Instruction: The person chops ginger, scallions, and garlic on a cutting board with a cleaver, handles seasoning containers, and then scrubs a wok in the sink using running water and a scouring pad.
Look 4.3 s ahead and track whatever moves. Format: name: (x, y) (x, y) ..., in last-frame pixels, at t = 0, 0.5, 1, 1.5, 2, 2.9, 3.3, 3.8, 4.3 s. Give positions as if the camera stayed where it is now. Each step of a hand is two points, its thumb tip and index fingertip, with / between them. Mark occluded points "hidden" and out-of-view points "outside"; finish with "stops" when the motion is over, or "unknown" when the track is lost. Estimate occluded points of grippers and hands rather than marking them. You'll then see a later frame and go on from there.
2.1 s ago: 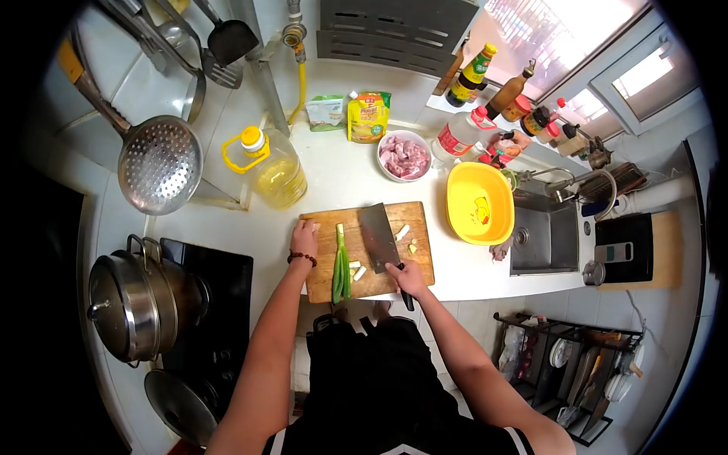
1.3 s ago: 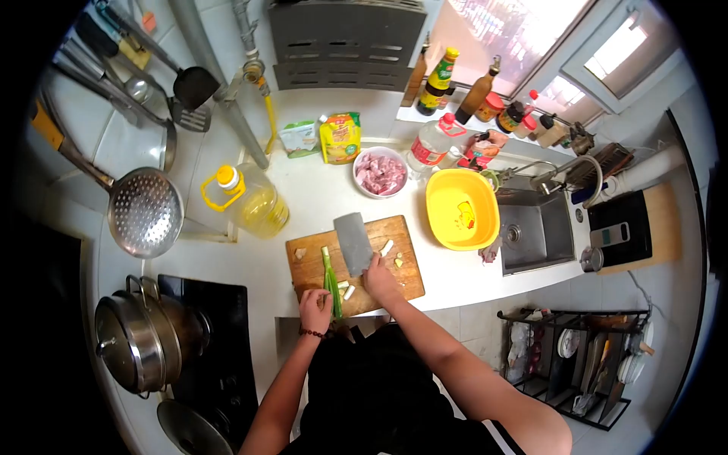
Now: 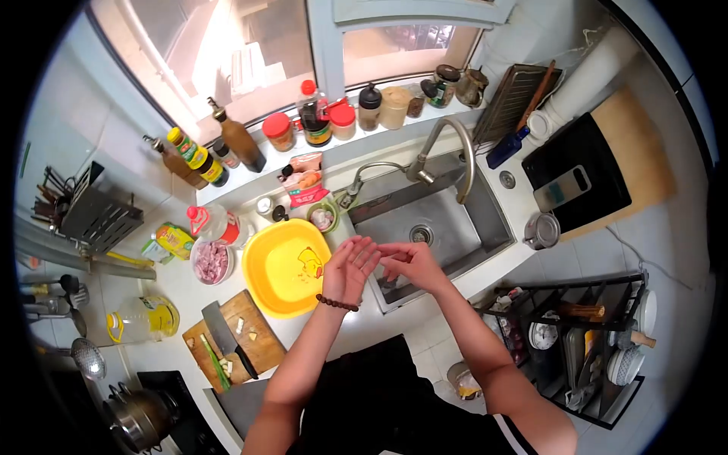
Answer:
glass spice jar: (370, 115) (370, 115) (370, 115) (370, 115) (364, 118) (349, 109) (273, 281) (243, 374) (252, 373)
black jar lid with attached spoon: (370, 97) (370, 97) (370, 97) (360, 92) (363, 98) (361, 77) (282, 258) (239, 366) (263, 357)
left hand: (348, 240)/(358, 236) (366, 225)/(370, 223) (335, 165)/(339, 165) (327, 171)/(330, 171) (348, 146)/(349, 147) (359, 118)/(329, 93) (283, 292)/(254, 264) (241, 384)/(219, 371) (248, 384)/(228, 370)
right hand: (383, 257)/(378, 247) (417, 261)/(415, 251) (365, 101)/(363, 72) (361, 99)/(362, 82) (368, 107)/(359, 83) (365, 91)/(358, 60) (284, 281)/(270, 241) (237, 380)/(227, 357) (253, 368)/(251, 347)

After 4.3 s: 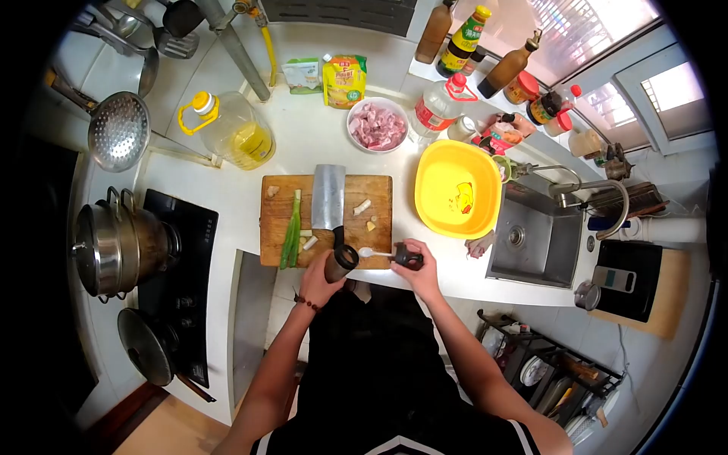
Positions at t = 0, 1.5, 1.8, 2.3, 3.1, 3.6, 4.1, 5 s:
glass spice jar: (339, 264) (337, 235) (335, 239) (341, 249) (395, 253) (454, 258) (598, 188) (577, 131)
black jar lid with attached spoon: (406, 257) (412, 238) (412, 239) (419, 242) (435, 273) (490, 265) (629, 190) (583, 119)
left hand: (345, 276)/(328, 249) (337, 254)/(330, 225) (340, 255)/(329, 227) (358, 260)/(339, 234) (418, 266)/(411, 228) (465, 274)/(473, 237) (605, 206)/(609, 173) (581, 153)/(578, 147)
right hand: (390, 264)/(404, 240) (401, 238)/(415, 223) (401, 239)/(415, 223) (409, 256)/(417, 223) (438, 294)/(442, 244) (488, 284)/(506, 239) (628, 202)/(641, 166) (584, 124)/(589, 104)

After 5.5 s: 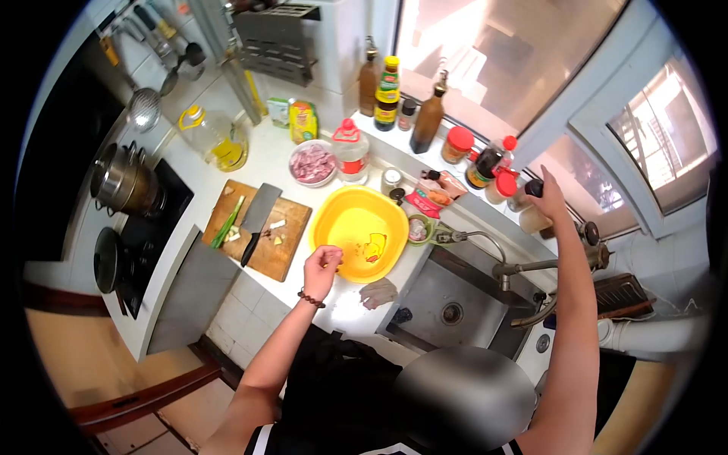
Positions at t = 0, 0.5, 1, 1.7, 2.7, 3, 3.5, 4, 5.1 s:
left hand: (339, 251)/(339, 249) (254, 243)/(252, 236) (261, 234)/(263, 225) (266, 230)/(269, 229) (274, 225)/(276, 219) (275, 221)/(279, 218) (270, 221)/(274, 220) (275, 224)/(280, 221) (270, 230)/(273, 224)
right hand: (529, 195)/(543, 163) (419, 170)/(428, 157) (266, 245)/(271, 243) (270, 232)/(270, 226) (277, 228)/(277, 213) (276, 227)/(277, 216) (278, 227)/(282, 222) stops

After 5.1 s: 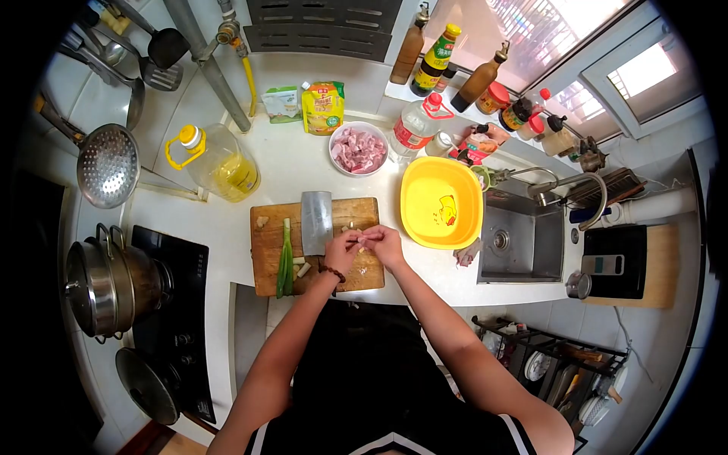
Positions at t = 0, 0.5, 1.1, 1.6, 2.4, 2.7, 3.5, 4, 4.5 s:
left hand: (362, 240)/(360, 233) (356, 243)/(357, 236) (358, 243)/(357, 239) (353, 241)/(352, 240) (341, 232)/(342, 223) (343, 234)/(342, 229) (351, 239)/(352, 231) (352, 241)/(353, 237) (345, 248)/(339, 236)

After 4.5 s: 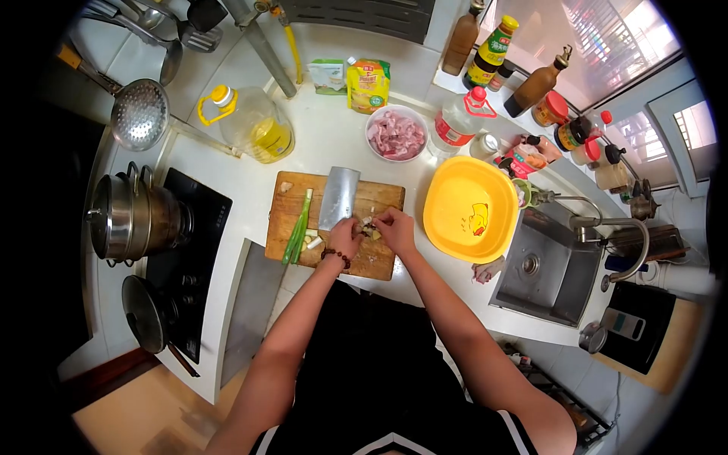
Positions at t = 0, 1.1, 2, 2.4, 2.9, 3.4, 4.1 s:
left hand: (360, 231)/(356, 218) (368, 221)/(370, 218) (370, 232)/(363, 212) (361, 230)/(360, 217) (353, 236)/(349, 225) (335, 250)/(330, 241) (289, 255)/(284, 249)
right hand: (376, 218)/(381, 217) (375, 220)/(376, 218) (375, 217)/(379, 202) (384, 218)/(380, 209) (378, 233)/(377, 216) (368, 230)/(363, 221) (355, 234)/(354, 227)

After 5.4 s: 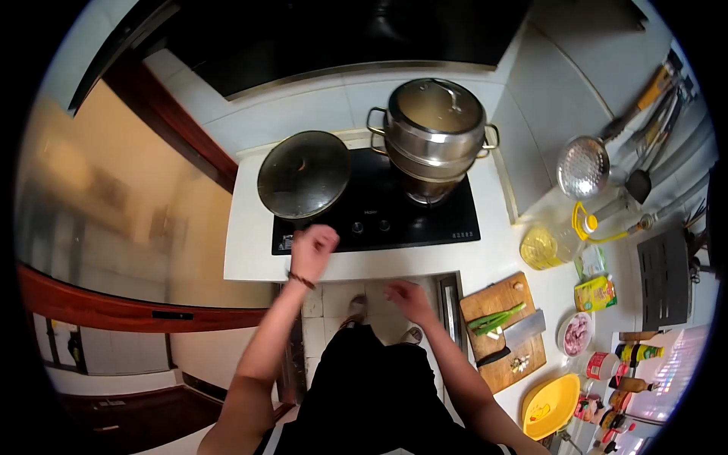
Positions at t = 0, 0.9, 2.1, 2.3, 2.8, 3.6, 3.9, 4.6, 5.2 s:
black wok with wooden handle: (308, 182) (329, 180) (329, 177) (333, 169) (340, 165) (438, 311) (472, 423) outside outside
glass wok lid with black handle: (303, 174) (246, 196) (262, 246) (263, 247) (266, 247) (265, 253) stops
left hand: (334, 235)/(332, 229) (217, 213)/(212, 202) (250, 263)/(242, 252) (251, 263)/(244, 251) (253, 264)/(246, 251) (337, 369)/(341, 373) (377, 454)/outside outside outside
right hand: (390, 289)/(390, 281) (293, 249)/(297, 250) (281, 247)/(290, 253) (281, 246)/(290, 252) (274, 252)/(283, 260) (325, 399)/(326, 404) outside outside outside

